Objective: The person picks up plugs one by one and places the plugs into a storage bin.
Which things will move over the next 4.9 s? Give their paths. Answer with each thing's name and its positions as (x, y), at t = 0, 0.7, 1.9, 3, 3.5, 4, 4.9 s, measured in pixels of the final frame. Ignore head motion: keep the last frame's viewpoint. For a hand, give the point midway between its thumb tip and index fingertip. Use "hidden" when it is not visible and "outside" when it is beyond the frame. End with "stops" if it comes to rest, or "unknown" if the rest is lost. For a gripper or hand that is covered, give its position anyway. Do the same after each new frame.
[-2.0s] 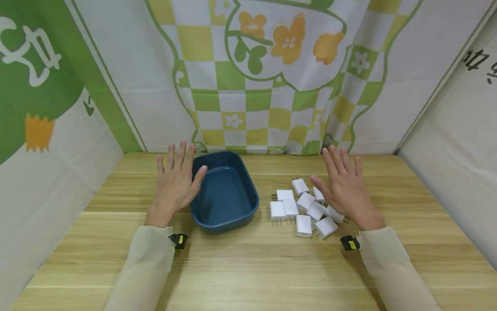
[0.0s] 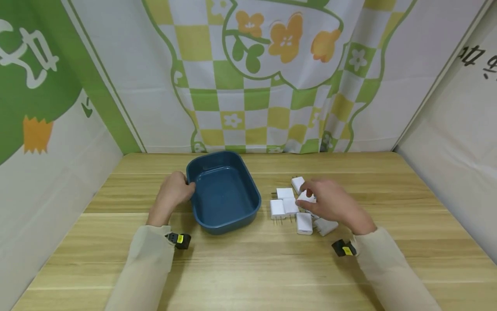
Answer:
dark blue storage bin: (224, 192) (235, 200) (244, 209) stops
white plug: (304, 223) (304, 224) (307, 222) (301, 197) (296, 193) (289, 186) (259, 180)
left hand: (184, 187) (194, 193) (202, 201) stops
right hand: (291, 197) (295, 218) (298, 214) (291, 198) (285, 192) (278, 186) (248, 180)

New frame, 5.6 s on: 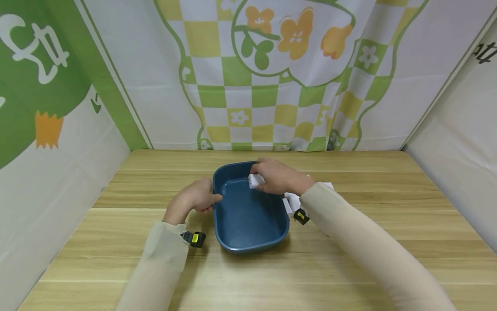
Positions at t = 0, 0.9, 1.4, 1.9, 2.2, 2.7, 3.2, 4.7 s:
right hand: (247, 180) (248, 183) (250, 184) (250, 184) (249, 183) (249, 183) (248, 181) (265, 186)

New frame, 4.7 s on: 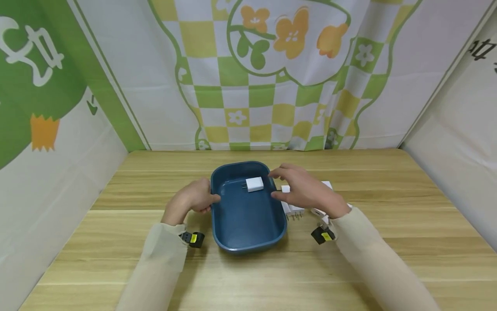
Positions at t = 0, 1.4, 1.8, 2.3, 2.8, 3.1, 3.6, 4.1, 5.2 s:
white plug: (286, 189) (286, 189) (286, 189) (286, 189) (290, 189) (290, 190) (289, 191) (289, 191) (297, 181)
right hand: (263, 185) (282, 183) (282, 184) (281, 186) (280, 189) (279, 190) (279, 191) (279, 190) (286, 180)

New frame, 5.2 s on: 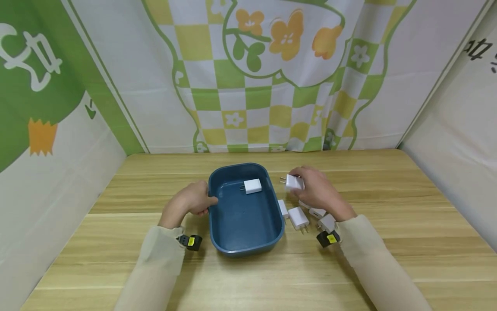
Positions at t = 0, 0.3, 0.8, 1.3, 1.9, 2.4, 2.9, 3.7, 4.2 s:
white plug: (294, 182) (294, 181) (291, 181) (286, 183) (282, 187) (277, 188) (265, 188) (257, 196) (255, 200)
right hand: (283, 182) (283, 180) (279, 180) (275, 183) (270, 187) (266, 187) (255, 188) (248, 194) (249, 196)

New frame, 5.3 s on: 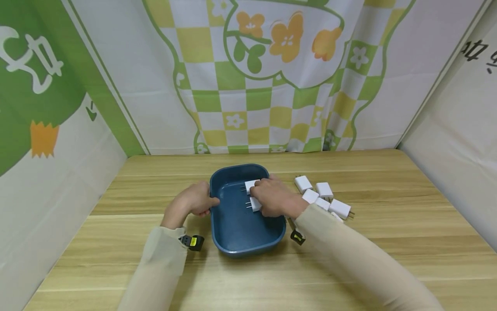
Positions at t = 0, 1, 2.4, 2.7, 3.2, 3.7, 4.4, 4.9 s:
right hand: (252, 201) (250, 196) (247, 192) (251, 191) (262, 184) (268, 180) (287, 172) (295, 171)

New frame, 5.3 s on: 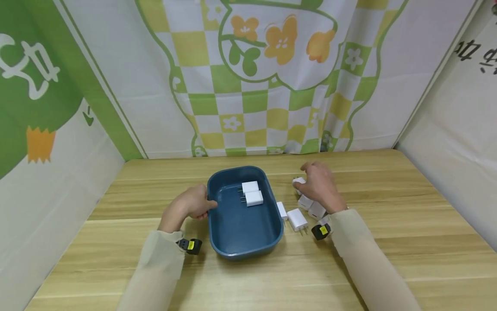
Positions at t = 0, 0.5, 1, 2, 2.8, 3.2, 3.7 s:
white plug: (299, 183) (298, 183) (298, 183) (299, 175) (292, 173) (285, 175) (269, 185)
right hand: (291, 176) (292, 185) (292, 187) (290, 174) (284, 171) (277, 173) (260, 184)

